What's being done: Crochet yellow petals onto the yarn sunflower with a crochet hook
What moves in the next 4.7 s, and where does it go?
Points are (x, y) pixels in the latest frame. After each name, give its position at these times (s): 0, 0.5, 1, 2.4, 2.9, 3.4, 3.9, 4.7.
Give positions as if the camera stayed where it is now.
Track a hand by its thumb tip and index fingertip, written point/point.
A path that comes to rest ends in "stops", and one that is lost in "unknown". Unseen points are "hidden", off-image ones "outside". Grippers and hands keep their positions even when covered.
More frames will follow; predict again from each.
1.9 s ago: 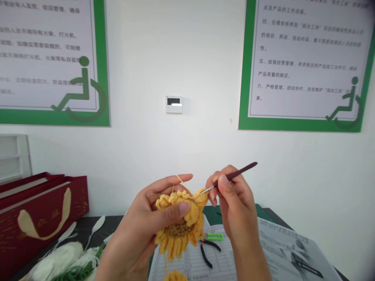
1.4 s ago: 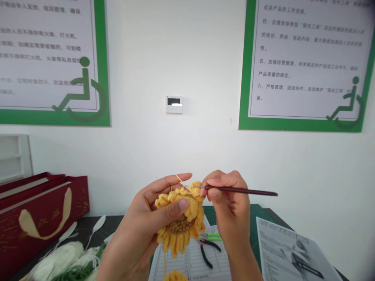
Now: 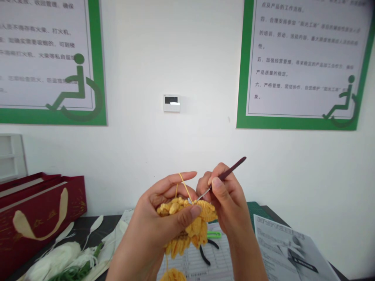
yellow crocheted sunflower: (185, 223) (192, 233) (181, 221) (185, 219) (182, 218) (185, 219) stops
crochet hook with maroon handle: (220, 179) (221, 184) (212, 182) (227, 172) (226, 174) (219, 171) (216, 169) (241, 177)
left hand: (209, 204)/(196, 177) (217, 235)/(215, 192) (206, 202)/(188, 163) (206, 203)/(190, 171) (203, 200)/(187, 169) (203, 204)/(190, 170) (204, 205)/(193, 172) (207, 201)/(192, 172)
right hand: (213, 177)/(213, 189) (222, 177)/(215, 189) (198, 185)/(201, 187) (215, 175)/(214, 179) (209, 176)/(208, 179) (204, 175)/(204, 179) (204, 174)/(204, 176) (223, 177)/(218, 184)

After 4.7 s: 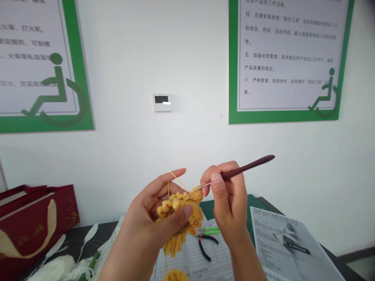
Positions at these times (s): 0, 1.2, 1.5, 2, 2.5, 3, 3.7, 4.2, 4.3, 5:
crochet hook with maroon handle: (233, 173) (233, 171) (231, 170) (233, 169) (228, 169) (227, 168) (227, 169) (226, 169) (226, 169) (219, 169)
left hand: (201, 200)/(185, 172) (198, 203)/(168, 155) (196, 204)/(149, 150) stops
right hand: (215, 174)/(211, 182) (214, 173)/(213, 182) (215, 172)/(213, 181) (216, 171)/(214, 179) (215, 167)/(215, 180) (215, 167)/(215, 180) (214, 168)/(215, 180) (215, 167)/(216, 180) (215, 168)/(216, 180) (209, 167)/(209, 180)

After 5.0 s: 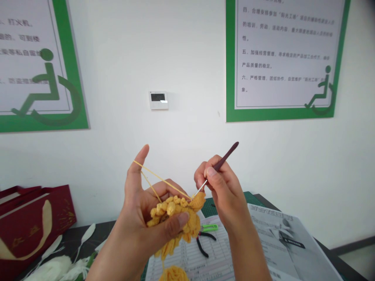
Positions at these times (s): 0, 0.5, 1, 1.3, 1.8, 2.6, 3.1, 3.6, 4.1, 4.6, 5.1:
yellow crocheted sunflower: (176, 224) (176, 225) (176, 225) (176, 225) (175, 224) (174, 222) (172, 222) (171, 222) (170, 222) (171, 222) (182, 215)
crochet hook with maroon handle: (216, 168) (219, 168) (225, 169) (234, 174) (237, 174) (236, 196) (236, 180) (230, 175) (229, 176) (201, 178) (207, 170)
left hand: (193, 205)/(145, 149) (189, 207)/(145, 151) (190, 204)/(147, 150) (191, 205)/(148, 151) (191, 202)/(149, 150) (193, 204)/(148, 150) (185, 201)/(146, 152) (184, 198)/(146, 151) (185, 199)/(139, 151) (185, 200)/(131, 151) (154, 172)/(150, 199)
right hand: (206, 166)/(206, 179) (214, 169)/(210, 177) (217, 176)/(212, 182) (214, 186)/(209, 190) (213, 186)/(208, 190) (202, 197)/(198, 203) (212, 184)/(209, 186) (216, 179)/(211, 184) (208, 182)/(204, 187) (194, 179)/(194, 182) (201, 169)/(200, 174)

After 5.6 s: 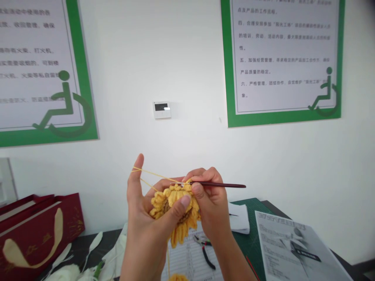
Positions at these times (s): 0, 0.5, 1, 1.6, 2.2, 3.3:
yellow crocheted sunflower: (176, 212) (178, 223) (172, 232) stops
crochet hook with maroon handle: (211, 184) (221, 206) (219, 184) (208, 182) (201, 183) (226, 188)
left hand: (190, 189)/(140, 157) (196, 200)/(174, 170) (195, 215)/(170, 166) (200, 218)/(170, 166) (198, 213)/(177, 171) (193, 209)/(175, 176)
right hand: (191, 183)/(195, 185) (193, 202)/(196, 200) (214, 185)/(209, 191) (206, 182)/(204, 191) (196, 178)/(200, 192) (206, 199)/(202, 203)

